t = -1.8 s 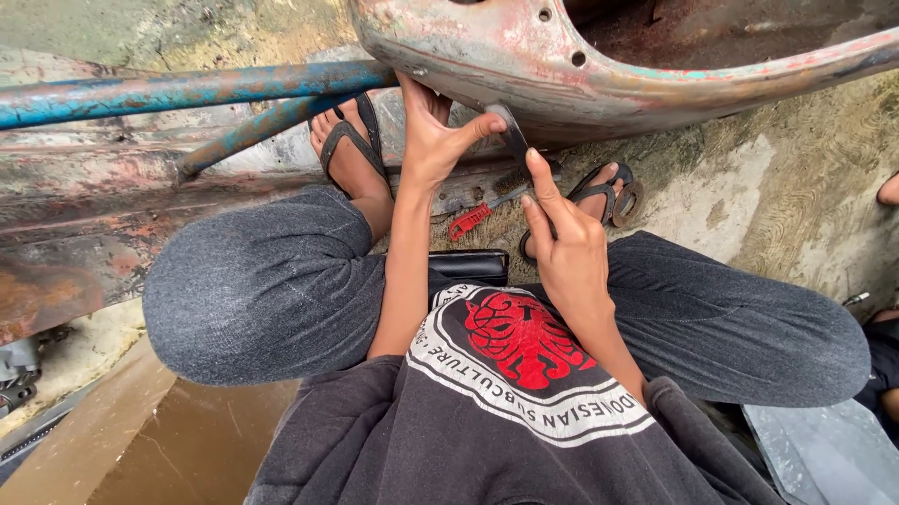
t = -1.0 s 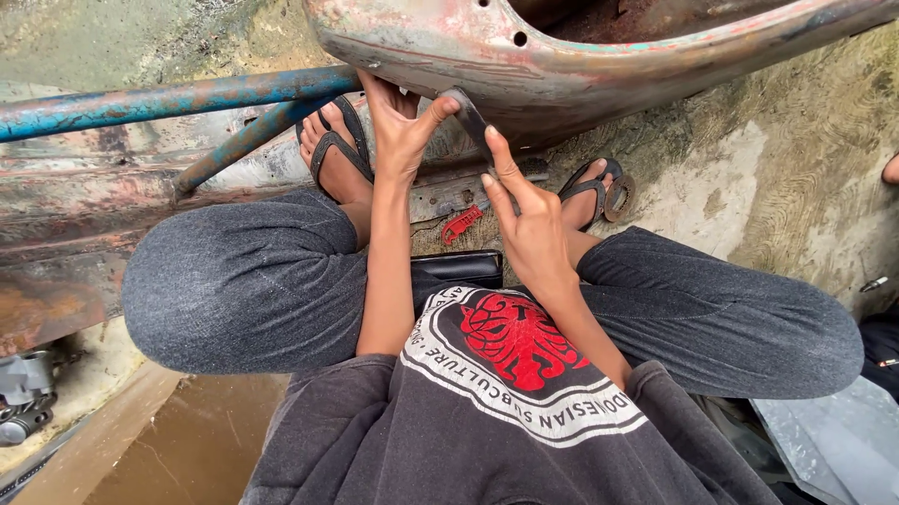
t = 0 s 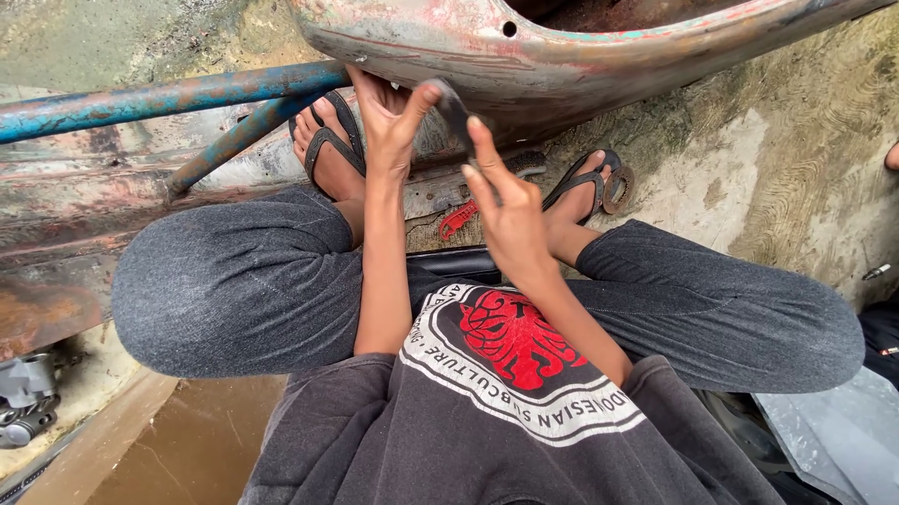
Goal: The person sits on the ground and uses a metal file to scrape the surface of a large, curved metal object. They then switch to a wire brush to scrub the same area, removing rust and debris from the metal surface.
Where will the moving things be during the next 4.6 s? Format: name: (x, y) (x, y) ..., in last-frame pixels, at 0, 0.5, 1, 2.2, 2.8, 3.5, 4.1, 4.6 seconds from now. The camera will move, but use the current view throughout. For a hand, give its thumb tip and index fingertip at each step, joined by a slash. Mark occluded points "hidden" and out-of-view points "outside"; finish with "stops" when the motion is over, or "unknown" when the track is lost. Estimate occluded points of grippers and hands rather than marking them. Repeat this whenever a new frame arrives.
metal scraper with silver tube handle: (468, 137) (438, 115) (476, 139) (471, 131) (471, 130) (467, 125) (460, 131) (442, 121)
left hand: (427, 89)/(347, 52) (398, 81)/(350, 31) (444, 97)/(352, 42) (439, 93)/(347, 38) (432, 91)/(351, 42) (429, 90)/(349, 40) (425, 91)/(353, 36) (408, 86)/(357, 38)
right hand: (466, 173)/(476, 121) (451, 163)/(443, 110) (477, 177)/(479, 127) (477, 175)/(479, 124) (479, 170)/(481, 120) (481, 168)/(479, 120) (462, 171)/(461, 119) (445, 166)/(440, 111)

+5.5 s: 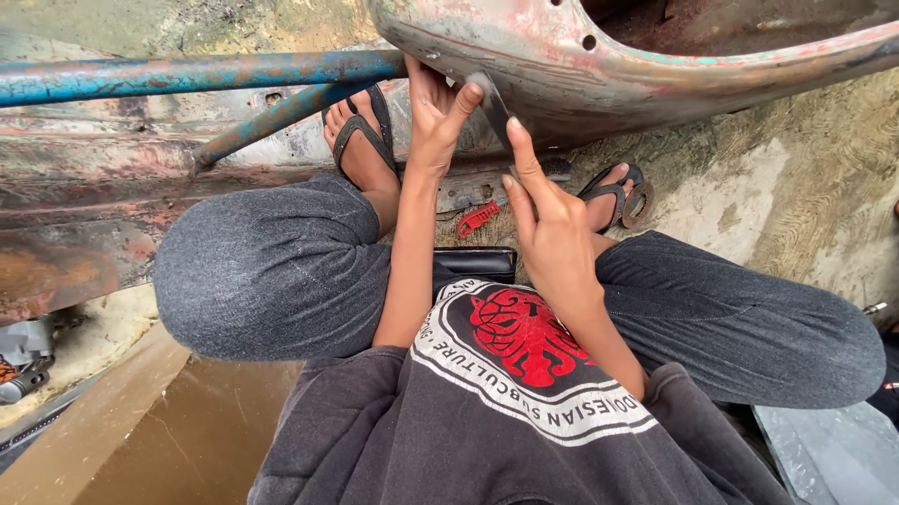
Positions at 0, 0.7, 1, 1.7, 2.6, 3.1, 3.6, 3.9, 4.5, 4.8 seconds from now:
metal scraper with silver tube handle: (506, 135) (493, 119) (485, 111) (504, 125) (487, 117) stops
left hand: (473, 87)/(423, 23) (454, 76)/(416, 21) (447, 76)/(415, 30) (468, 81)/(418, 19) (447, 75)/(416, 20) (453, 77)/(417, 20) stops
right hand: (508, 183)/(516, 123) (500, 170)/(505, 111) (496, 166)/(499, 107) (512, 177)/(518, 117) (495, 167)/(498, 108) (493, 176)/(499, 115) (496, 172)/(499, 112) (498, 170)/(503, 112) (490, 177)/(501, 116) (496, 172)/(501, 112)

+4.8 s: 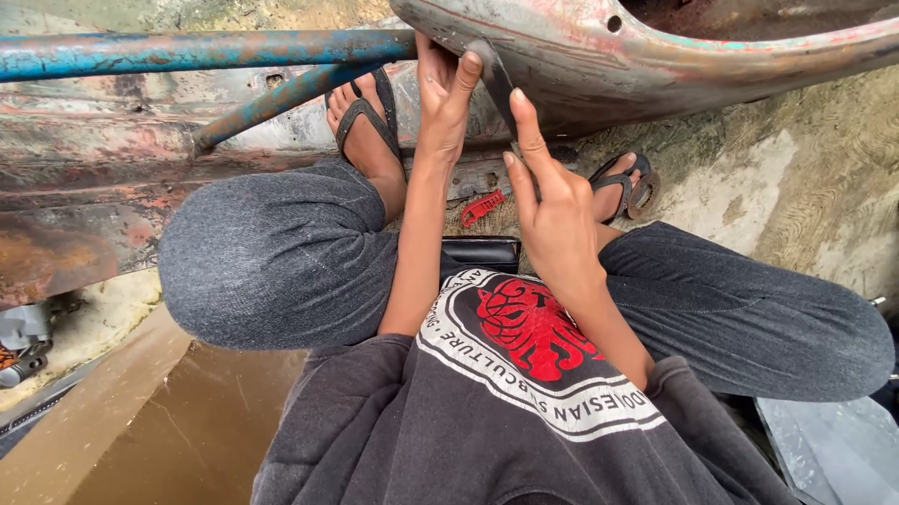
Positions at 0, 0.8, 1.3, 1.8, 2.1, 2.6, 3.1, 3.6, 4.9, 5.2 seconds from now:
metal scraper with silver tube handle: (507, 108) (510, 109) (488, 96) (507, 105) (503, 101) (491, 94) (477, 80) (489, 92) (480, 92) (474, 81)
left hand: (470, 61)/(437, 2) (476, 61)/(439, 2) (449, 56)/(435, 5) (470, 59)/(436, 2) (463, 53)/outside (450, 45)/outside (438, 44)/(440, 6) (451, 44)/(441, 1) (444, 48)/(444, 9) (445, 49)/(442, 13)
right hand: (511, 160)/(520, 97) (514, 165)/(525, 103) (494, 153)/(501, 91) (507, 161)/(521, 96) (507, 157)/(516, 90) (495, 153)/(506, 86) (483, 139)/(485, 70) (491, 149)/(498, 80) (486, 149)/(490, 85) (482, 147)/(486, 80)

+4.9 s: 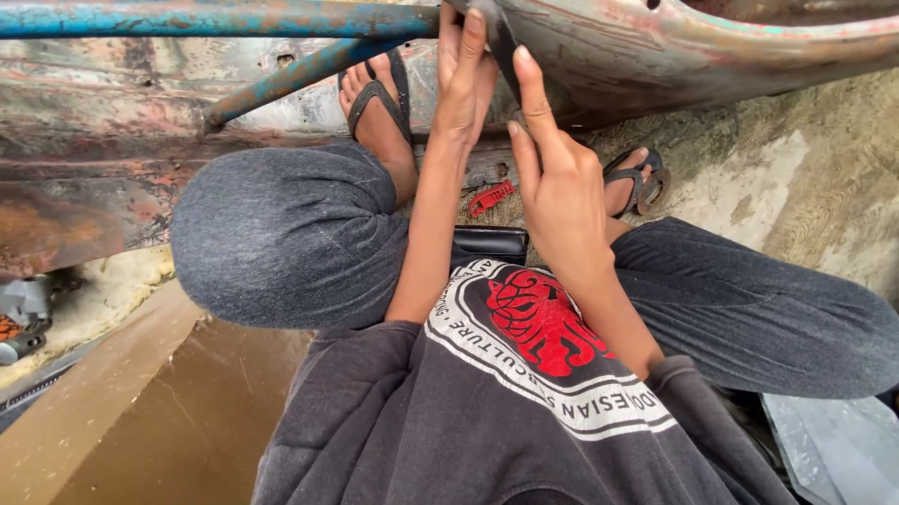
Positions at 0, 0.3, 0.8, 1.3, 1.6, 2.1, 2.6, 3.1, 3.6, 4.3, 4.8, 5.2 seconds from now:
metal scraper with silver tube handle: (511, 70) (505, 59) (509, 68) (516, 73) (521, 78) (497, 60) (510, 70) (500, 65) (468, 34) (597, 173) (506, 192) (412, 169)
left hand: (475, 24)/outside (474, 27)/outside (470, 31)/outside (477, 32)/outside (483, 34)/outside (464, 23)/outside (475, 29)/outside (466, 21)/outside (440, 23)/outside (448, 44)/outside (524, 195)/(538, 191) (421, 168)/(454, 157)
right hand: (515, 130)/(527, 61) (512, 127)/(524, 56) (518, 133)/(526, 65) (521, 132)/(532, 63) (528, 141)/(542, 74) (506, 124)/(513, 56) (514, 130)/(524, 66) (508, 130)/(514, 57) (491, 122)/(491, 56) (583, 195)/(627, 145) (517, 244)/(545, 183) (525, 196)/(534, 175)

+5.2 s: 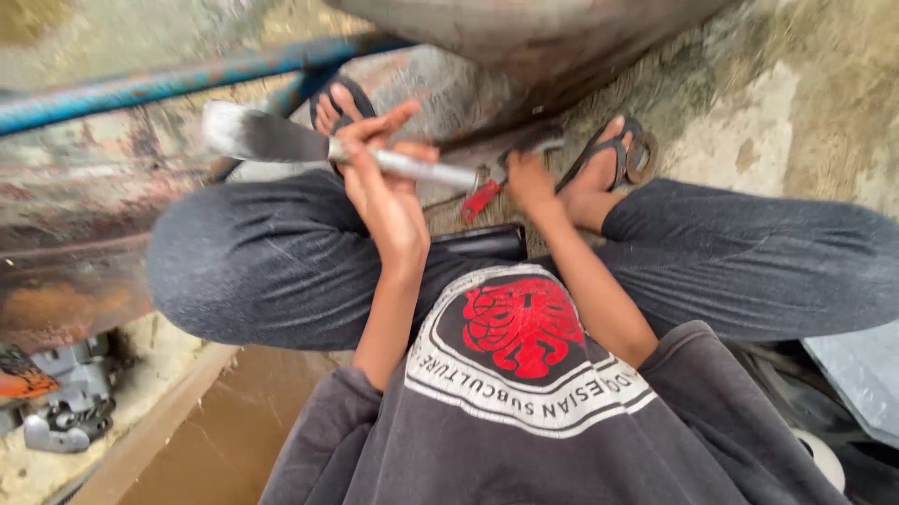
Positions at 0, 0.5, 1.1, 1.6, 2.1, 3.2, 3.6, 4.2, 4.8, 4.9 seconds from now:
metal scraper with silver tube handle: (341, 150) (1, 239) (73, 230) (108, 207) (115, 217) (99, 256) (70, 247) (96, 233) (55, 253) (55, 247)
wire brush with red handle: (506, 180) (506, 180) (506, 180) (514, 172) (541, 212) outside (535, 7) (486, 38) (527, 36) (414, 32)
left hand: (347, 146)/(380, 132) outside/(32, 205) (43, 252)/(68, 204) (78, 233)/(106, 184) (73, 249)/(85, 197) (19, 311)/(49, 282) (1, 283)/(28, 255) (12, 258)/(84, 257) outside/(29, 257) outside/(31, 250)
right hand: (507, 184)/(511, 162) (531, 179)/(511, 145) (523, 176)/(528, 135) (469, 173)/(469, 187) (551, 182)/(530, 187) (529, 85)/(510, 40) (611, 106)/(594, 67) (550, 115)/(531, 74) (600, 128)/(592, 92) (491, 117)/(477, 77)

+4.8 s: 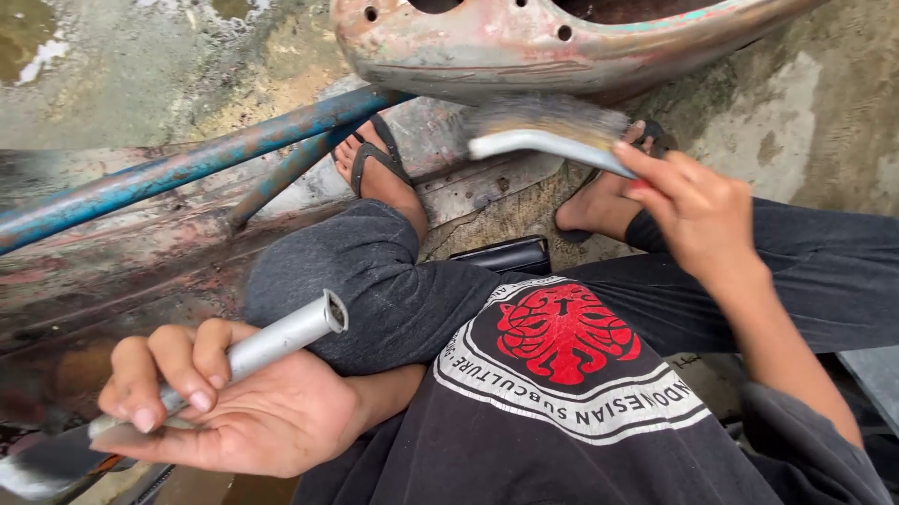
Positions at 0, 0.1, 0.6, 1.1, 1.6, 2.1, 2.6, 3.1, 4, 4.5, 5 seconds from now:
metal scraper with silver tube handle: (148, 408) (149, 406) (142, 394) (126, 366) (154, 380) (275, 301) (470, 140) (443, 155) (449, 156) (505, 157) (489, 175)
wire brush with red handle: (576, 144) (459, 142) (463, 94) (429, 138) (535, 193) (556, 145) (547, 148) (540, 125) (531, 119) (553, 130) (552, 150)
left hand: (101, 449)/(132, 427) (103, 447)/(135, 424) (88, 433)/(132, 423) (68, 404)/(94, 378) (103, 422)/(132, 403) (329, 278)/(322, 297) (538, 130)/(504, 133) (531, 102)/(501, 121) (532, 77)/(511, 104) (576, 85)/(559, 117) (550, 117)/(531, 145)
right hand: (633, 184)/(625, 148) (521, 173)/(508, 139) (522, 156)/(516, 112) (485, 171)/(477, 133) (579, 233)/(594, 169) (575, 190)/(562, 184) (554, 176)/(553, 189) (549, 167)/(545, 176) (542, 163)/(530, 186) (556, 169)/(547, 192) (559, 178)/(556, 200)

